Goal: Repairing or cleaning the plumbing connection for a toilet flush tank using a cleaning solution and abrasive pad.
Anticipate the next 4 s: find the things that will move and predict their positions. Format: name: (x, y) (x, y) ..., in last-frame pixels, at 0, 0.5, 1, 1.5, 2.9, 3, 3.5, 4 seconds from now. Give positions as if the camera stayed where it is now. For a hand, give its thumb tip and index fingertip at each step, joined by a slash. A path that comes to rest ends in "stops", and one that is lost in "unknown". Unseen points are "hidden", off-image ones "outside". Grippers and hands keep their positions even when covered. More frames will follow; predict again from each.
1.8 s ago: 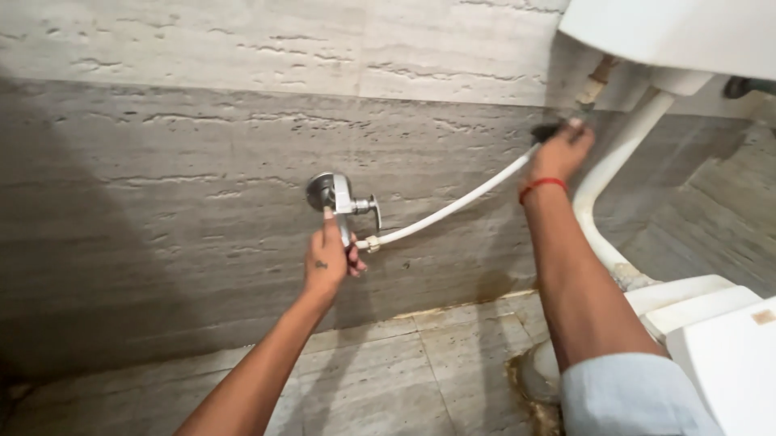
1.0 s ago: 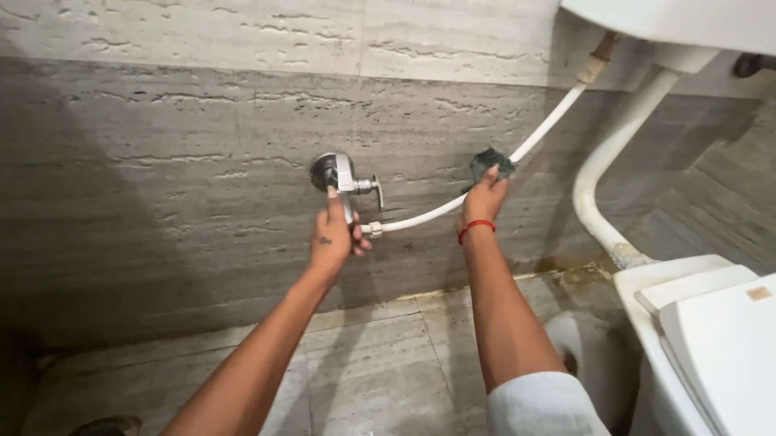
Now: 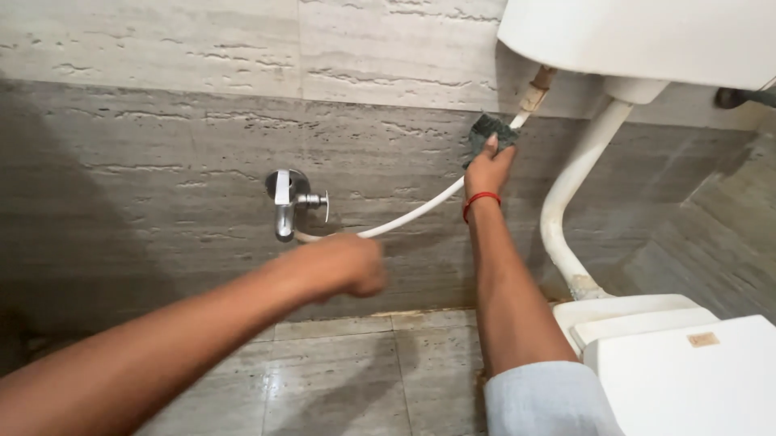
dark green scouring pad: (490, 133) (475, 155) (516, 114) (484, 162) (495, 127) (481, 143) (496, 112) (477, 155)
left hand: (363, 270)/(350, 279) (442, 207)/(442, 198) (439, 206)/(438, 206) (441, 218)/(444, 212) (455, 182)/(455, 181) (454, 183)/(457, 180) stops
right hand: (491, 139)/(493, 149) (478, 155)/(477, 162) (519, 118)/(535, 124) (492, 161)/(487, 161) (498, 131)/(502, 145) (487, 141)/(492, 154) (494, 116)/(496, 134) (471, 155)/(471, 174)

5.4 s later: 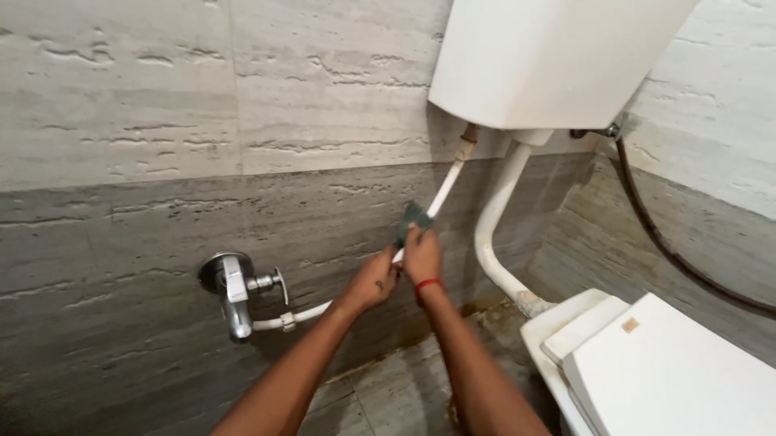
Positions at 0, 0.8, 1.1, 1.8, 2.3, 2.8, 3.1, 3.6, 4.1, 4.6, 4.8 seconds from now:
dark green scouring pad: (413, 218) (411, 211) (423, 198) (449, 179) (475, 133) (494, 150) (475, 141) (476, 146) (480, 146) (480, 161) (481, 159)
right hand: (414, 220)/(417, 235) (412, 214)/(415, 228) (425, 198)/(423, 214) (455, 189)/(459, 196) (452, 135)/(488, 135) (528, 145)/(504, 141) (469, 144)/(478, 137) (473, 143)/(469, 140) (478, 148)/(475, 142) (480, 145)/(471, 144) (477, 150)/(468, 145)

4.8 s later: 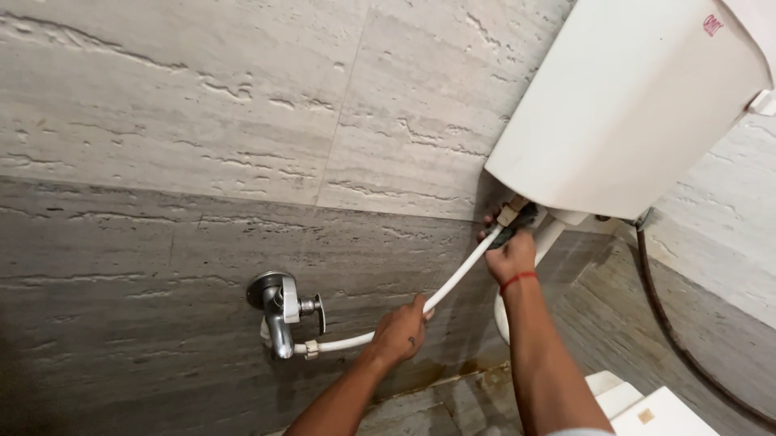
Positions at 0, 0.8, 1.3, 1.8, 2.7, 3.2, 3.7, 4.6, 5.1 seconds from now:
dark green scouring pad: (517, 223) (515, 208) (519, 229) (513, 204) (508, 206) (511, 208) (519, 218) (518, 220) (518, 209)
right hand: (514, 214)/(507, 208) (514, 206)/(500, 210) (532, 223)/(514, 210) (501, 204)/(535, 220) (494, 202)/(500, 200) (508, 203)/(525, 201) (550, 209)/(529, 195) (530, 210)/(534, 219) (498, 194)/(523, 202)

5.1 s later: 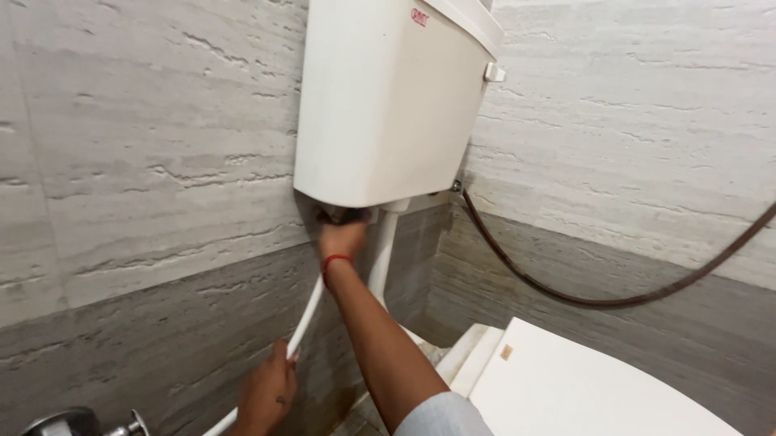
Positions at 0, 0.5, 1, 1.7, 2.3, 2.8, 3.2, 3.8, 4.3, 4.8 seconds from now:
dark green scouring pad: (344, 216) (346, 218) (340, 222) (344, 210) (337, 230) (335, 209) (337, 228) (331, 217) (333, 243) (274, 320)
right hand: (319, 208)/(348, 208) (320, 212)/(328, 217) (347, 219)/(343, 209) (325, 208)/(331, 203) (327, 205)/(323, 209) (324, 201)/(343, 198) (321, 205)/(318, 207) (315, 222)/(325, 218) (318, 247)/(344, 235) (295, 287)/(310, 281)

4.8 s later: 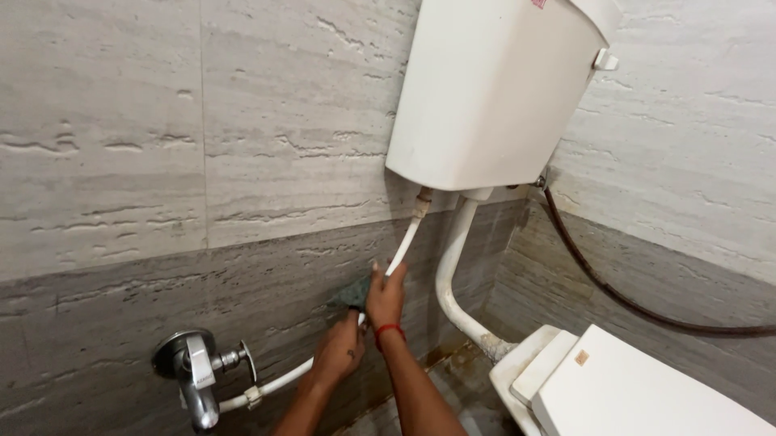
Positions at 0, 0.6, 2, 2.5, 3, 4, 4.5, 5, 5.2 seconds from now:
dark green scouring pad: (355, 293) (353, 303) (355, 312) (399, 268) (371, 264) (351, 290) (346, 286) (371, 249) (364, 266)
left hand: (358, 332)/(358, 321) (357, 333)/(354, 330) (360, 290)/(350, 296) (353, 309)/(342, 291) (330, 344)/(335, 337) (326, 336)/(330, 333) (330, 332)/(327, 329) (328, 329)/(328, 325) (329, 326)/(330, 322)
right hand: (377, 265)/(390, 262) (360, 281)/(385, 298) (372, 292)/(378, 287) (413, 255)/(417, 248) (392, 248)/(388, 245) (364, 275)/(364, 275) (363, 270)/(365, 271) (383, 235)/(382, 239) (379, 251)/(372, 253)

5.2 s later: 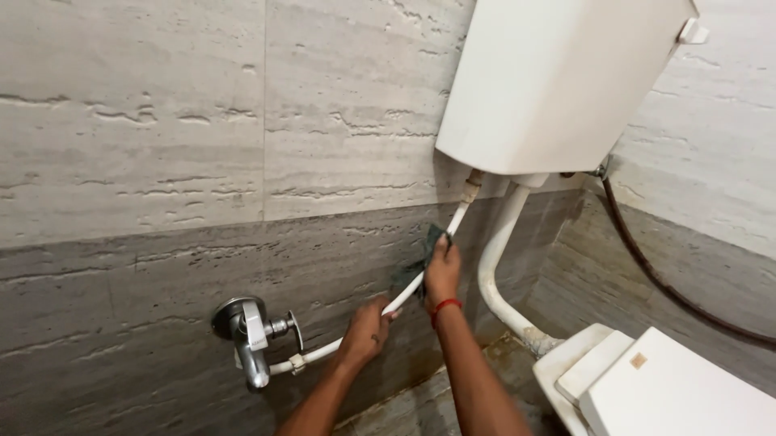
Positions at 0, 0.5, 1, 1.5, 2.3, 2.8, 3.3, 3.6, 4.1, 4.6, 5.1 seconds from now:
dark green scouring pad: (426, 252) (413, 260) (425, 266) (398, 291) (426, 263) (445, 225) (414, 274) (383, 286) (393, 279) (357, 309) (319, 341)
left hand: (388, 310)/(389, 307) (384, 312)/(391, 303) (386, 315)/(390, 305) (376, 325)/(376, 318) (372, 330)/(378, 323) (375, 326)/(377, 320) (390, 317)/(379, 293) (376, 298)/(372, 280) (371, 292)/(367, 293) (401, 306)/(390, 295) (394, 307)/(392, 305)
right hand: (443, 238)/(434, 239) (435, 239)/(434, 242) (445, 244)/(434, 251) (410, 270)/(418, 263) (437, 248)/(438, 247) (461, 209)/(468, 208) (424, 257)/(423, 258) (397, 270)/(396, 270) (407, 269)/(405, 269) (367, 323)/(357, 325) (329, 335)/(324, 345)

